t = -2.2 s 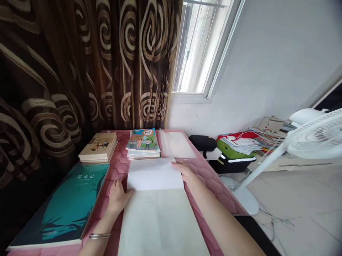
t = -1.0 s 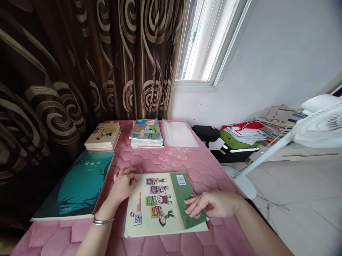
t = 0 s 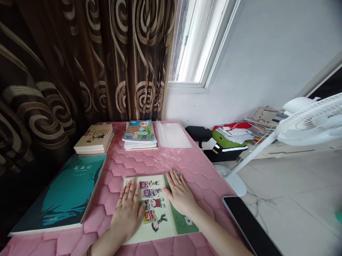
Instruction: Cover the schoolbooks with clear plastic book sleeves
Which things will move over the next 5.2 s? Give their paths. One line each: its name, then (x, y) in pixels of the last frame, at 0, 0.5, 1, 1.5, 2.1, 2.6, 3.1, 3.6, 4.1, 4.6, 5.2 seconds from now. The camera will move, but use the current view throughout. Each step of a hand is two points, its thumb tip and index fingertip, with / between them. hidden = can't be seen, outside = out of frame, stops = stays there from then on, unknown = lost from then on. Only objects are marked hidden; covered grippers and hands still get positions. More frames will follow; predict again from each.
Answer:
cream and green schoolbook in a clear sleeve: (159, 206) (157, 204) (154, 190) (151, 179) stops
left hand: (143, 203)/(141, 184) (156, 234)/(160, 211) (124, 192)/(137, 183) (131, 174)/(135, 170) (131, 178)/(133, 174) (132, 179)/(135, 176) (132, 179)/(136, 177) (132, 180)/(135, 177) (154, 170)/(154, 161) (151, 161)/(146, 153) (158, 197)/(154, 179)
right hand: (162, 188)/(166, 173) (154, 182)/(155, 175) (164, 174)/(169, 177) (168, 171)/(168, 166) (169, 170)/(167, 164) (152, 180)/(158, 166) (138, 178)/(141, 164) (160, 162)/(163, 155) (162, 165)/(161, 158) stops

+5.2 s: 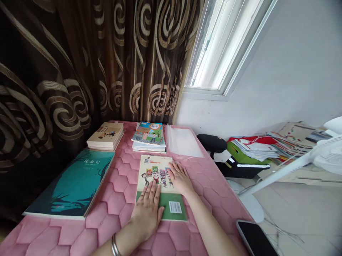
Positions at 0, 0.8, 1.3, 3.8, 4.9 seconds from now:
left hand: (162, 203)/(160, 184) (142, 202)/(146, 180) (136, 211)/(139, 183) (149, 185)/(145, 172) (150, 163)/(146, 154)
right hand: (170, 171)/(169, 163) (163, 194)/(163, 179) (162, 193)/(163, 179) unknown

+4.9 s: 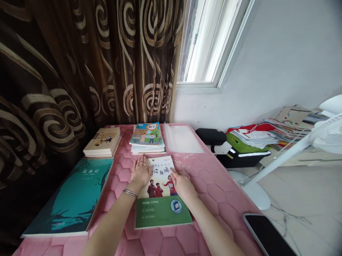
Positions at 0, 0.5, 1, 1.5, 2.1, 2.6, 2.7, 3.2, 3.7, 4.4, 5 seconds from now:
cream and green schoolbook in a clear sleeve: (160, 189) (160, 190) (160, 190) (160, 189) (160, 188) (159, 188) (159, 187) (157, 180) stops
left hand: (150, 166)/(145, 157) (150, 168)/(150, 158) (154, 176)/(150, 165) (153, 206)/(153, 188) (148, 204)/(149, 189) (137, 193)/(142, 191) (136, 193)/(141, 192) (135, 184)/(139, 182) (139, 185)/(141, 184) (139, 193)/(143, 189) (138, 196)/(139, 190)
right hand: (173, 175)/(170, 169) (148, 171)/(151, 160) (159, 165)/(163, 158) (158, 170)/(161, 161) (170, 203)/(168, 187) (174, 193)/(172, 182) (174, 188)/(173, 179) (172, 180)/(171, 172) (174, 182)/(172, 176) (175, 184)/(174, 184) (179, 192)/(177, 193)

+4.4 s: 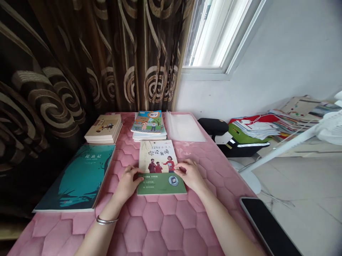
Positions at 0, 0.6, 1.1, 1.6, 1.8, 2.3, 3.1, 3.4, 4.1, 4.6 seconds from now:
left hand: (141, 177)/(144, 173) (140, 179)/(141, 174) (141, 188)/(144, 180) (139, 188)/(143, 174) (144, 193)/(149, 180) (148, 196)/(147, 183) (137, 196)/(141, 184) (137, 196)/(142, 184) (137, 196)/(142, 184) (150, 199)/(148, 188)
right hand: (176, 169)/(175, 169) (180, 177)/(177, 178) (178, 176)/(177, 178) (179, 176)/(177, 178) (169, 186)/(167, 184) (158, 193)/(158, 190) (178, 196)/(173, 190) (182, 195)/(176, 189) (183, 194)/(177, 189) (165, 198)/(164, 189)

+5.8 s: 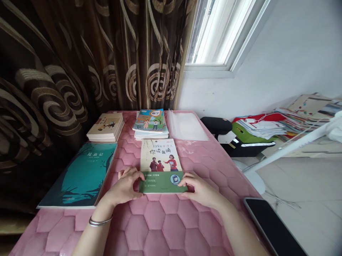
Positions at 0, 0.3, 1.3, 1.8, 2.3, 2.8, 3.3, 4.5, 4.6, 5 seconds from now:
cream and green schoolbook in a clear sleeve: (161, 165) (161, 165) (161, 164) (159, 171) (156, 176) (162, 158) stops
left hand: (141, 195)/(143, 183) (141, 196)/(143, 182) (143, 195)/(139, 185) (131, 188)/(130, 182) (128, 179)/(131, 177) (140, 166)/(138, 155) (140, 174)/(138, 161) (158, 172)/(164, 169) (157, 171)/(162, 169) (141, 172)/(142, 167)
right hand: (184, 194)/(180, 188) (187, 194)/(181, 188) (165, 143)/(165, 140) (172, 148)/(174, 148) (184, 164)/(190, 172) (189, 160)/(191, 168) (190, 161)/(190, 167) (165, 171)/(166, 170) (165, 171)/(166, 170) (175, 171)/(174, 170)

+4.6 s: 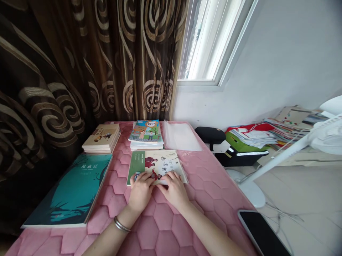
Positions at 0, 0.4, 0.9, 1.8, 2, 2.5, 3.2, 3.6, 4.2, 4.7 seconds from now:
cream and green schoolbook in a clear sleeve: (156, 167) (156, 167) (156, 166) (157, 166) (156, 166) (156, 166) (156, 166) (156, 165) (154, 174) (157, 184)
left hand: (152, 183)/(157, 181) (136, 184)/(137, 179) (128, 183)/(131, 179) (135, 184)/(141, 177) (148, 183)/(152, 177) (142, 182)/(145, 180) (131, 183)/(138, 181) (137, 181)/(143, 178) (126, 179)/(135, 177) (135, 179)/(136, 171)
right hand: (160, 183)/(161, 182) (170, 183)/(169, 182) (183, 180)/(181, 181) (176, 182)/(173, 181) (163, 182)/(165, 179) (166, 181)/(165, 177) (187, 181)/(175, 179) (170, 165)/(165, 161) (163, 157)/(165, 158) (175, 177)/(172, 176)

